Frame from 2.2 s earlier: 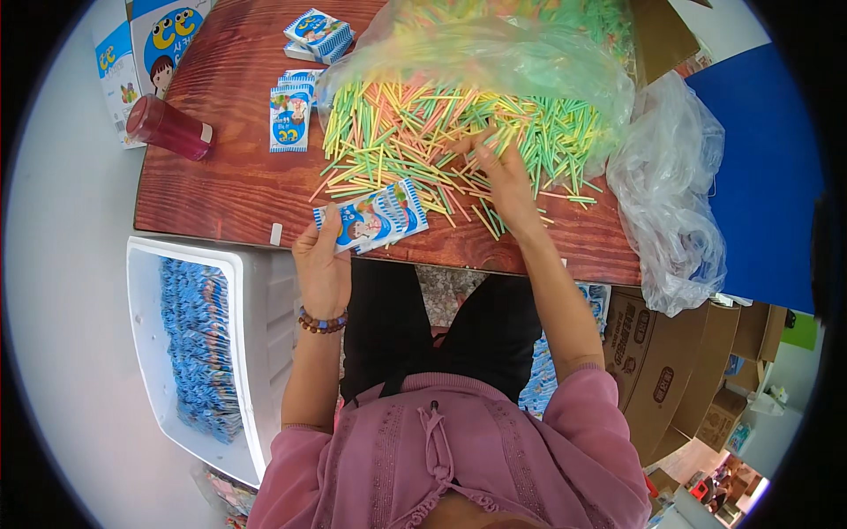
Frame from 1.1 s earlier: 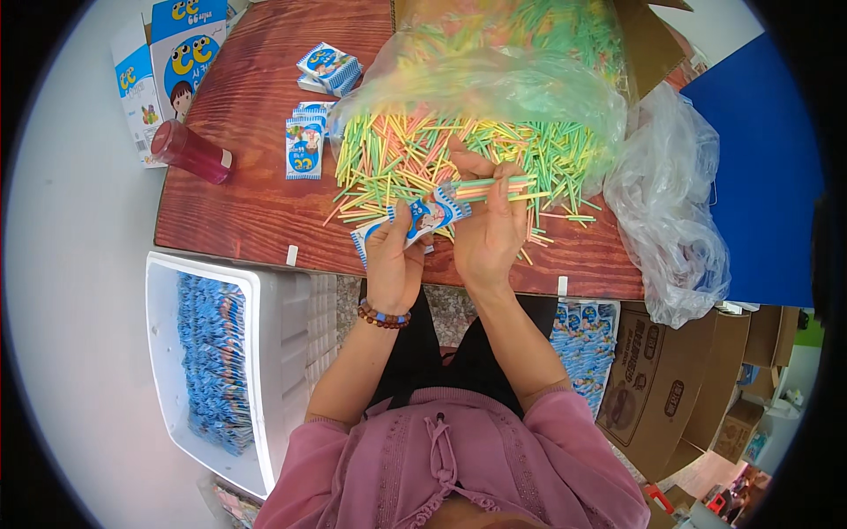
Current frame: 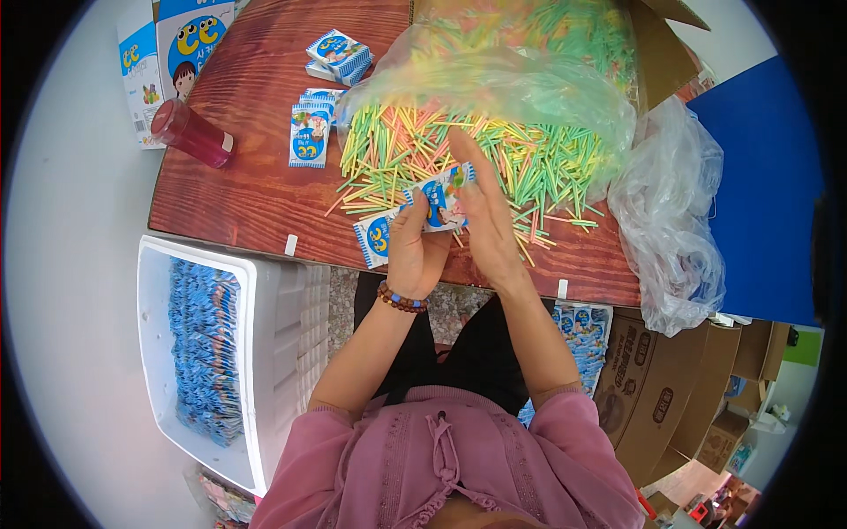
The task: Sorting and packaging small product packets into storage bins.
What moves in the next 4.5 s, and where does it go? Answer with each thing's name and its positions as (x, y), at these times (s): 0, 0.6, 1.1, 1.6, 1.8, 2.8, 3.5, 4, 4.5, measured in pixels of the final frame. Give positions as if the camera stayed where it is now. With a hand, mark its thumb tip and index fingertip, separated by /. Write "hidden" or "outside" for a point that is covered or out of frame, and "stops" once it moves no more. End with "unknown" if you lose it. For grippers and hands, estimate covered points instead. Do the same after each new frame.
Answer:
blue and white candy packet: (442, 198) (450, 205) (329, 171) (303, 147) stops
blue and white candy packet: (380, 237) (380, 237) (380, 237) (380, 237) (380, 237) (387, 216) (386, 230) (398, 231) (371, 238)
left hand: (416, 191)/(437, 185) (421, 198)/(415, 163) (325, 169)/(326, 166) (290, 135)/(277, 129) (328, 179)/(311, 163) (379, 208)/(379, 198) (361, 218)/(371, 216) (352, 220)/(369, 221) (331, 229)/(346, 233)
right hand: (465, 186)/(463, 139) (466, 177)/(460, 183) (453, 187)/(442, 179) (416, 215)/(418, 190) (415, 214)/(419, 189) (418, 213)/(419, 213) (436, 218)/(443, 227) (427, 253)/(426, 239) (525, 241)/(534, 226)

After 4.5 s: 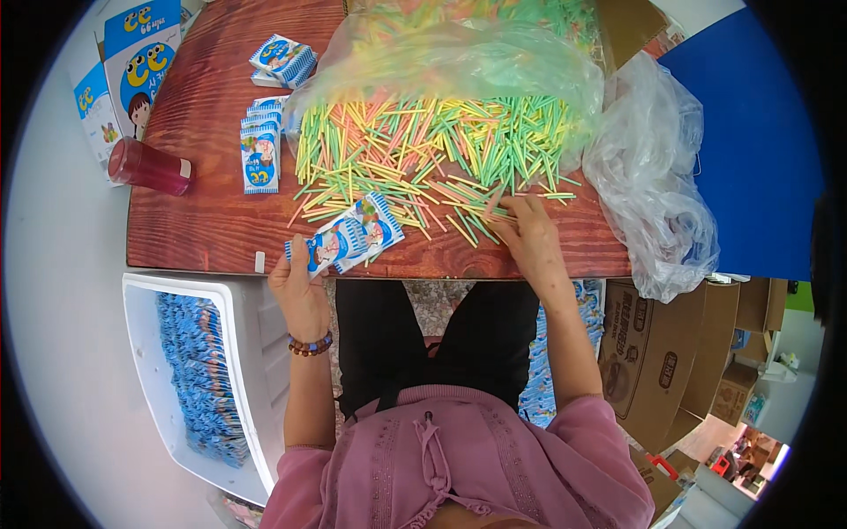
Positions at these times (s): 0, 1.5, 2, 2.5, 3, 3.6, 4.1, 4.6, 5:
blue and white candy packet: (327, 247) (320, 247) (315, 247) (312, 248) (311, 248) (312, 245) (329, 241) (399, 205) (395, 207)
bunch of colorful candy sticks: hidden hidden (480, 139) (477, 165) (481, 150) (457, 175) (481, 171) (484, 171) (466, 187)
left hand: (293, 241)/(309, 243) (291, 244)/(304, 240) (287, 243)/(301, 239) (286, 242)/(299, 240) (286, 243)/(299, 241) (286, 240)/(301, 240) (297, 232)/(315, 236) (362, 201)/(383, 204) (356, 200)/(381, 201)
right hand: (499, 222)/(506, 205) (480, 149)/(469, 136) (482, 158)/(480, 136) (485, 192)/(481, 181) (482, 166)/(488, 162) (442, 186)/(437, 178) (457, 171)/(452, 171) (509, 155)/(480, 137) (478, 174)/(463, 154)

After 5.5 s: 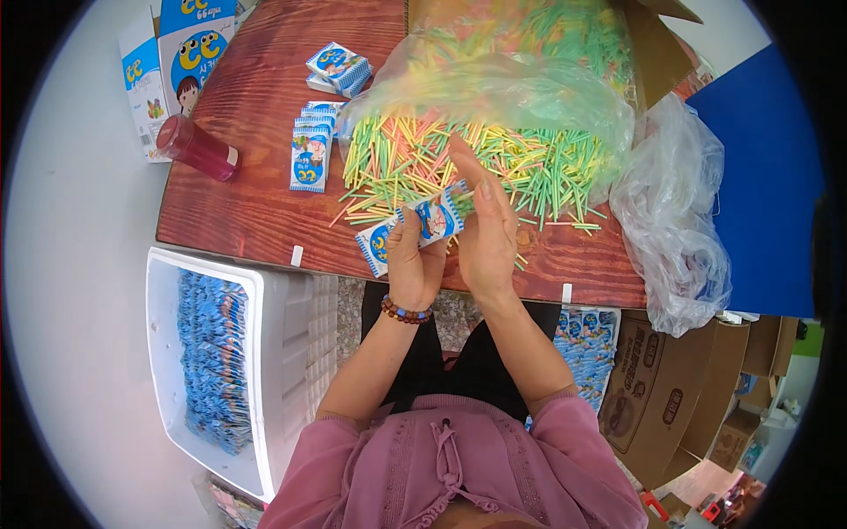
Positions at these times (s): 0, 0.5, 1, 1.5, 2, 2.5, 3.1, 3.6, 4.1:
blue and white candy packet: (433, 218) (429, 194) (329, 191) (300, 174) stops
blue and white candy packet: (383, 243) (383, 243) (383, 243) (383, 243) (393, 231) (388, 222) (389, 240) (396, 247) (379, 244)
left hand: (404, 210)/(423, 194) (404, 202)/(425, 182) (337, 191)/(338, 181) (296, 167)/(282, 161) (376, 238)/(360, 230) (375, 219)/(365, 201) (363, 232)/(372, 229) (365, 238)/(377, 234) (357, 239)/(368, 232)
right hand: (486, 183)/(453, 159) (443, 212)/(442, 199) (458, 201)/(452, 202) (459, 220)/(458, 218) (428, 226)/(440, 211) (419, 213)/(428, 213) (442, 229)/(443, 226) (441, 255)/(437, 252) (466, 213)/(482, 184)

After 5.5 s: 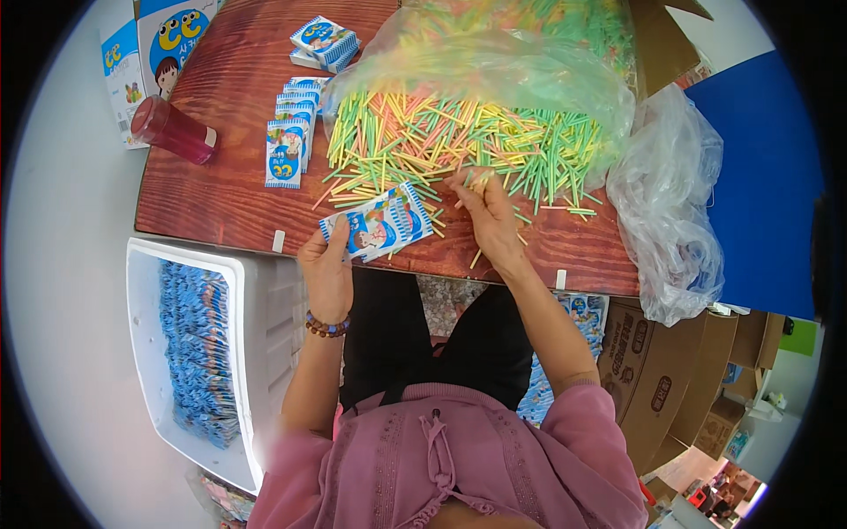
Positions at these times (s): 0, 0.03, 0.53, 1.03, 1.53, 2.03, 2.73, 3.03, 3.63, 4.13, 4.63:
blue and white candy packet: hidden hidden (361, 229) (395, 215) (405, 208) (415, 202) (415, 198) (413, 194) (412, 191) (425, 176) (399, 197)
bunch of colorful candy sticks: (476, 180) (472, 188) (459, 193) (501, 172) (473, 192) (460, 187) hidden hidden hidden hidden hidden
right hand: (467, 183)/(464, 174) (460, 188)/(459, 179) (450, 190)/(447, 186) (514, 157)/(501, 146) (487, 183)/(477, 175) (485, 168)/(452, 146) (446, 166)/(429, 127) (464, 165)/(435, 125) (444, 158)/(439, 112) (463, 173)/(455, 167) (419, 191)/(413, 193)

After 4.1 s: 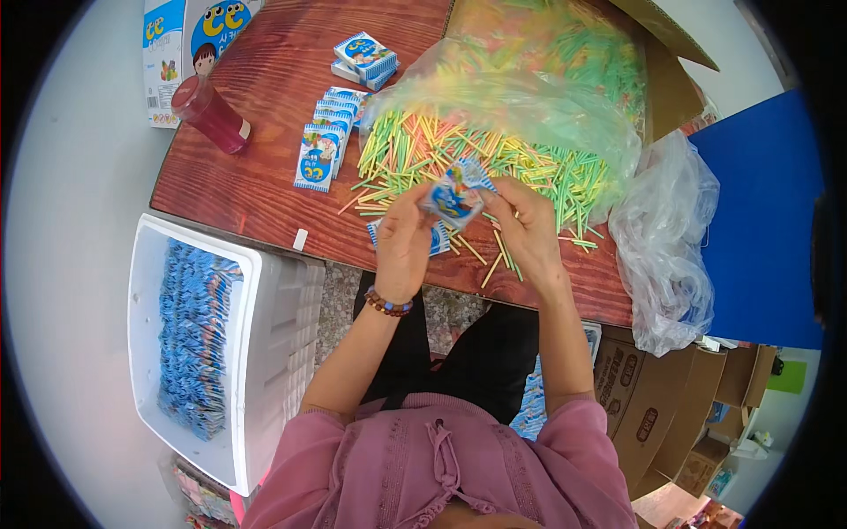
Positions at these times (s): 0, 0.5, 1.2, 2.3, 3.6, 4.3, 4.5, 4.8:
blue and white candy packet: (457, 194) (429, 211) (319, 163) stops
blue and white candy packet: (408, 238) (408, 238) (408, 238) (420, 191) (440, 246) (422, 257) (423, 258) (412, 255)
left hand: (417, 205)/(425, 179) (423, 213)/(422, 202) (315, 155)/(299, 140) (390, 205)/(383, 186) (384, 233)/(397, 234) (376, 247)/(383, 243) stops
right hand: (489, 197)/(482, 191) (445, 209)/(439, 210) (452, 223)/(458, 210) (434, 196)/(441, 195) (444, 276)/(446, 256) (508, 248)/(519, 230) (507, 225)/(511, 212) (502, 280)/(499, 264)

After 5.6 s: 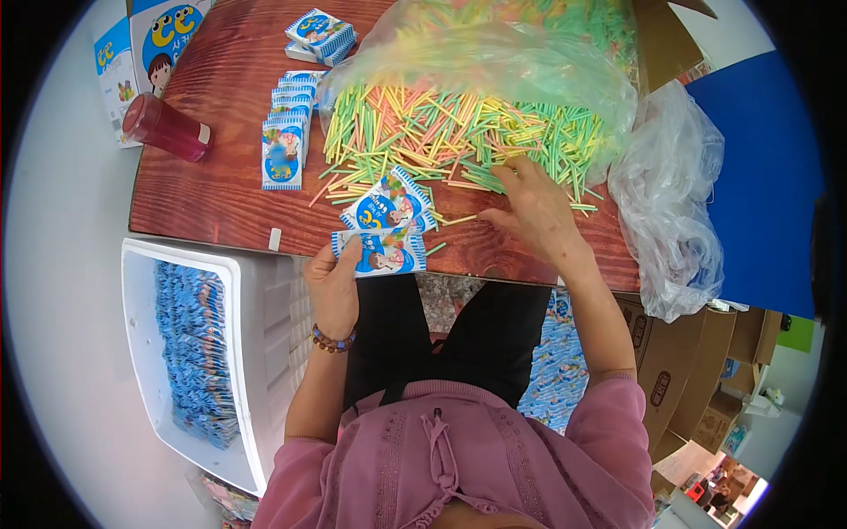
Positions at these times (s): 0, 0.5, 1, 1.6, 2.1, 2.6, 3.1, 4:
right hand: (494, 207)/(500, 171) (500, 147)/(491, 121) (480, 113)/(459, 99) (466, 142)/(446, 131) (474, 135)/(457, 125) (481, 136)/(457, 122) (460, 156)/(439, 143) (465, 151)/(462, 142)

